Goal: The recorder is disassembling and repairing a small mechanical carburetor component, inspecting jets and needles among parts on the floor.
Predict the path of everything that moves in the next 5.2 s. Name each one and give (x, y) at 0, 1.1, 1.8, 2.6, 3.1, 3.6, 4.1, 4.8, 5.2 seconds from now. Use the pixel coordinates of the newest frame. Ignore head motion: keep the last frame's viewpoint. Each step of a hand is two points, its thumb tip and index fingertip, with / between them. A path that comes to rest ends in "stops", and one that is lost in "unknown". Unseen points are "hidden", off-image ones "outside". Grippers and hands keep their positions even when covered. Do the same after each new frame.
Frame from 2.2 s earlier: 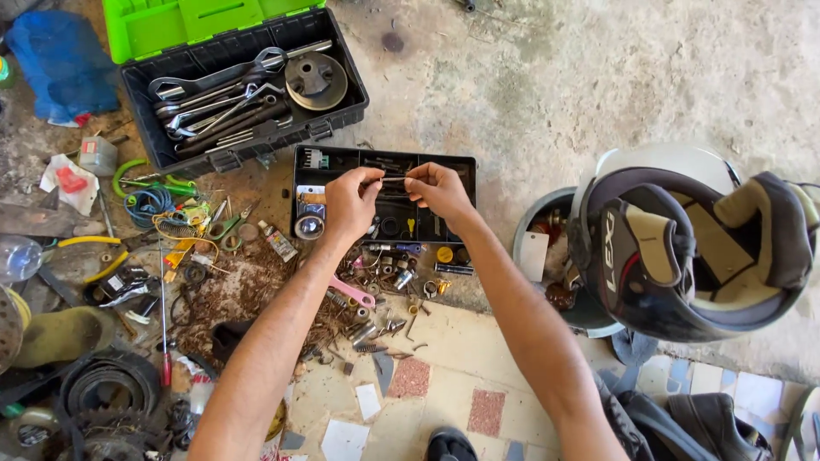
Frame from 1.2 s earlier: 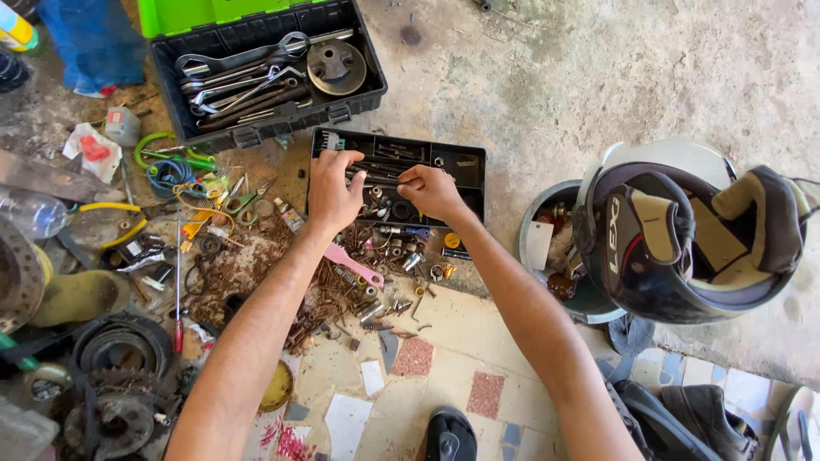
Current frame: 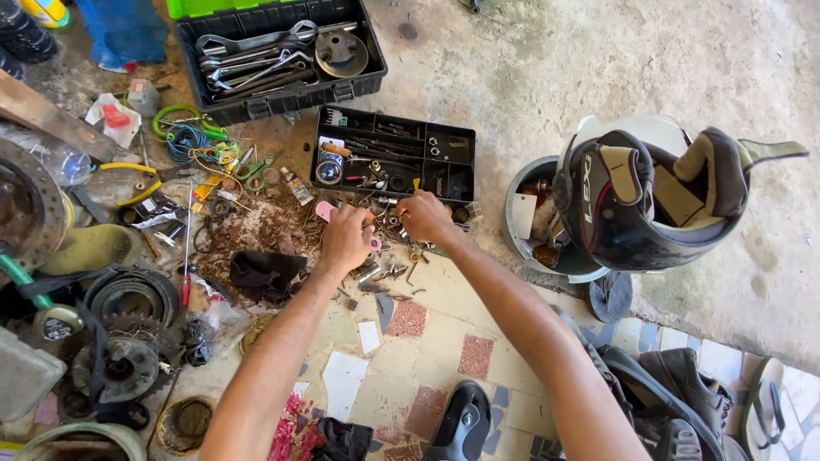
small shiny metal socket: hidden hidden (377, 189) (303, 206) (235, 287) (106, 288) (170, 220) (186, 239) (175, 241)
dark brown cloth rag: (266, 275) (266, 275) (266, 275) (266, 275) (266, 275) (266, 275) (266, 275) (247, 266) (273, 265)
left hand: (373, 231)/(370, 218) (371, 226)/(375, 216) (370, 205)/(372, 197) (297, 225)/(286, 209) (212, 330)/(181, 330) (104, 333)/(3, 324) (171, 227)/(165, 217) (191, 243)/(184, 237) (188, 247)/(179, 240)
right hand: (404, 217)/(398, 214) (402, 224)/(393, 214) (388, 200)/(383, 184) (338, 200)/(327, 168) (280, 266)/(260, 231) (178, 267)/(151, 211) (218, 217)/(205, 194) (235, 281)/(255, 261) (265, 254)/(267, 253)

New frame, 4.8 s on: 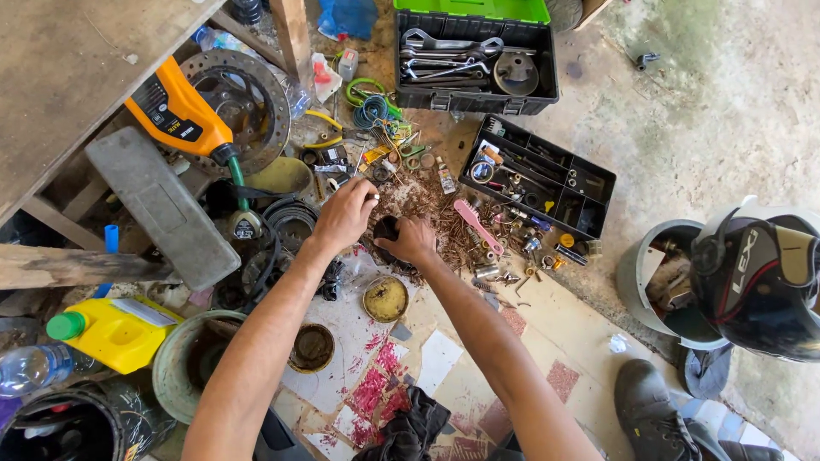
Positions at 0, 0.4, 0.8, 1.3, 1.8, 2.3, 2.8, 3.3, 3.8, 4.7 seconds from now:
small shiny metal socket: (374, 196) (372, 195) (466, 224) (557, 234) (588, 241) (543, 195) (558, 156) (538, 139) (531, 140) (535, 130)
dark brown cloth rag: (388, 234) (415, 240) (495, 190) (615, 238) (626, 234) (547, 216) (571, 198) (589, 177) (598, 142) (561, 165)
left hand: (377, 200)/(373, 194) (380, 203)/(375, 195) (464, 231)/(465, 216) (564, 248)/(562, 232) (624, 255)/(617, 249) (581, 186)/(574, 173) (574, 153)/(571, 135) (561, 132)/(571, 99) (568, 130)/(576, 114) (547, 135)/(550, 113)
right hand: (379, 244)/(397, 232) (416, 229)/(415, 229) (534, 184)/(509, 173) (690, 190)/(672, 199) (686, 207)/(680, 189) (583, 172)/(551, 134) (610, 140)/(582, 139) (598, 133)/(600, 107) (591, 100)/(567, 107) (564, 115)/(550, 98)

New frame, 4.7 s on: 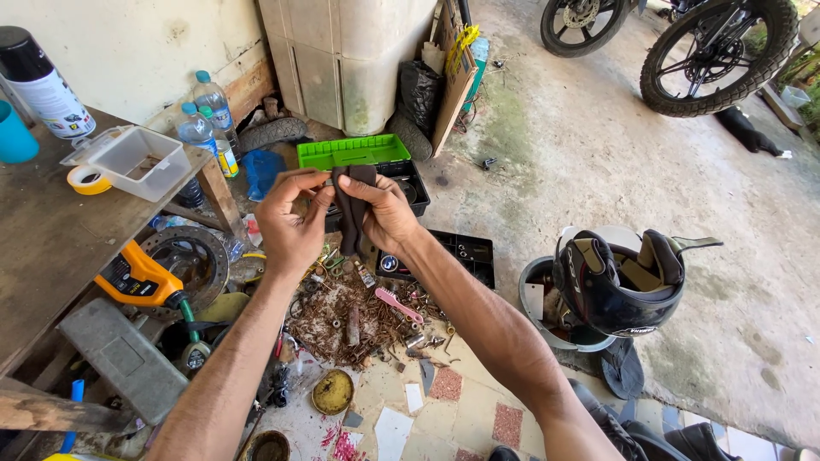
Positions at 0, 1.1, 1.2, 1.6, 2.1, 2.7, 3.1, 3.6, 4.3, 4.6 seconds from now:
small shiny metal socket: (324, 187) (333, 188) (331, 184) (348, 200) (337, 215) (264, 271) (232, 277) (276, 220) (355, 207) (374, 207)
dark brown cloth rag: (354, 202) (358, 203) (357, 199) (371, 221) (372, 252) (325, 279) (312, 310) (305, 312) stops
left hand: (332, 188)/(327, 178) (343, 192)/(335, 168) (340, 190)/(332, 167) (353, 208)/(351, 186) (338, 224)/(340, 207) (267, 273)/(265, 266) (235, 278)/(233, 274) (275, 225)/(274, 212) (349, 214)/(346, 205) (369, 216)/(366, 203)
right hand: (346, 179)/(339, 175) (350, 165)/(351, 164) (350, 164)/(351, 164) (362, 196)/(366, 187) (351, 225)/(353, 219) (304, 258)/(312, 250) (286, 286)/(295, 276) (302, 220)/(292, 202) (361, 219)/(360, 204) (383, 212)/(379, 203)

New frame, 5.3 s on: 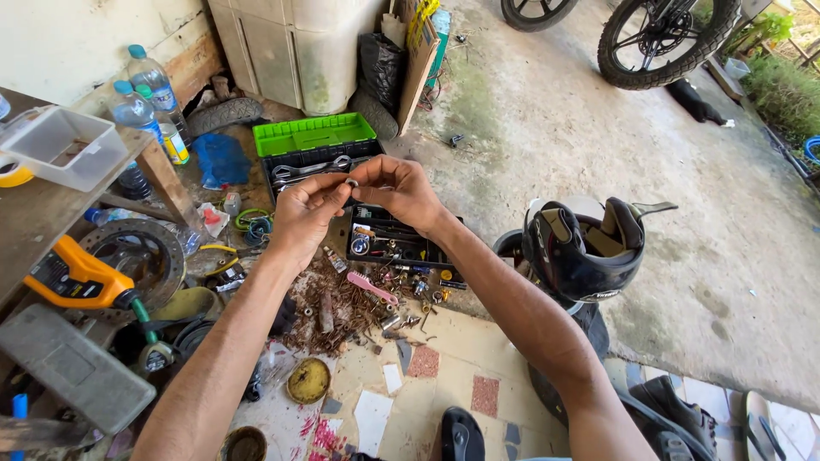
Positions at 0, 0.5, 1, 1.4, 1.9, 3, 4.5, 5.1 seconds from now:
small shiny metal socket: (351, 183) (400, 175) (425, 169) (442, 173) (440, 190) (434, 207) hidden hidden
left hand: (348, 190)/(349, 178) (396, 180)/(397, 174) (419, 170)/(422, 164) (440, 176)/(442, 166) (441, 189)/(440, 181) (414, 196)/(412, 186) (360, 271)/(355, 260) (315, 305)/(316, 289)
right hand: (357, 193)/(355, 179) (409, 180)/(402, 169) (432, 173)/(428, 166) (449, 171)/(447, 169) (447, 192)/(444, 191) (434, 210)/(428, 196) (412, 262)/(408, 253) (397, 272)/(397, 273)

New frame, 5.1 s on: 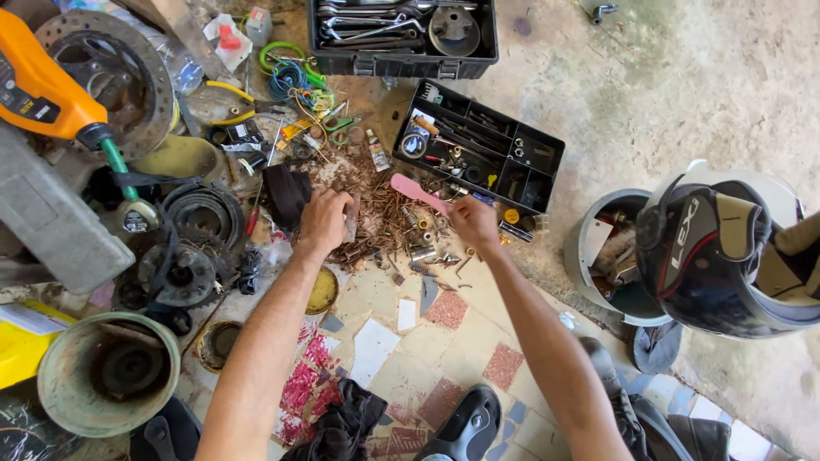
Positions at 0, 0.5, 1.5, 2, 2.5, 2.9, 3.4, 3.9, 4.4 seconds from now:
thin rusty needle: hidden hidden (400, 155) (400, 127) (333, 150) (277, 189) (280, 174) (300, 170) (306, 143)
reddish-brown folded sandpaper: (351, 219) (351, 219) (351, 219) (351, 219) (351, 219) (351, 219) (351, 219) (351, 219) (357, 193)
left hand: (343, 220)/(350, 202) (374, 195)/(370, 189) (393, 164)/(391, 159) (371, 130)/(366, 106) (289, 152)/(282, 116) (256, 198)/(252, 164) (277, 187)/(283, 156) (303, 174)/(302, 162) (307, 146)/(304, 141)
right hand: (450, 211)/(450, 212) (470, 210)/(475, 203) (440, 148)/(436, 144) (438, 132)/(428, 118) (374, 164)/(369, 146) (312, 200)/(308, 177) (317, 195)/(312, 177) (344, 214)/(357, 217) (341, 201)/(351, 205)

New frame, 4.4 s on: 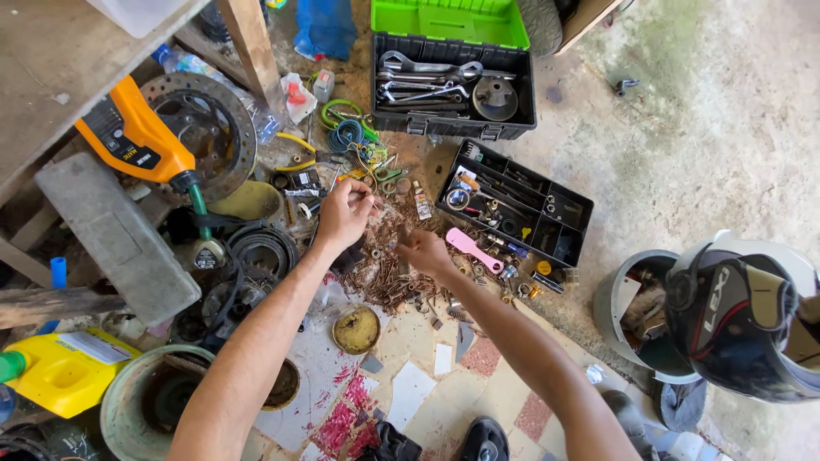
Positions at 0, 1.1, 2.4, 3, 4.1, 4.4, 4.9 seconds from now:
thin rusty needle: (369, 195) (480, 187) (428, 224) (429, 222) (457, 236) (451, 202) (485, 239)
reddish-brown folded sandpaper: (402, 238) (495, 137) (528, 129) (420, 175) (508, 131) (505, 148) (543, 111)
left hand: (370, 197)/(368, 193) (478, 182)/(474, 186) (419, 229)/(425, 230) (433, 234)/(446, 247) (452, 267)/(464, 238) (440, 233)/(464, 214) (460, 264)/(498, 239)
right hand: (393, 248)/(400, 251) (511, 194)/(509, 159) (556, 165)/(568, 132) (452, 224)/(457, 182) (532, 163)/(533, 134) (543, 198)/(550, 152) (559, 155)/(582, 115)

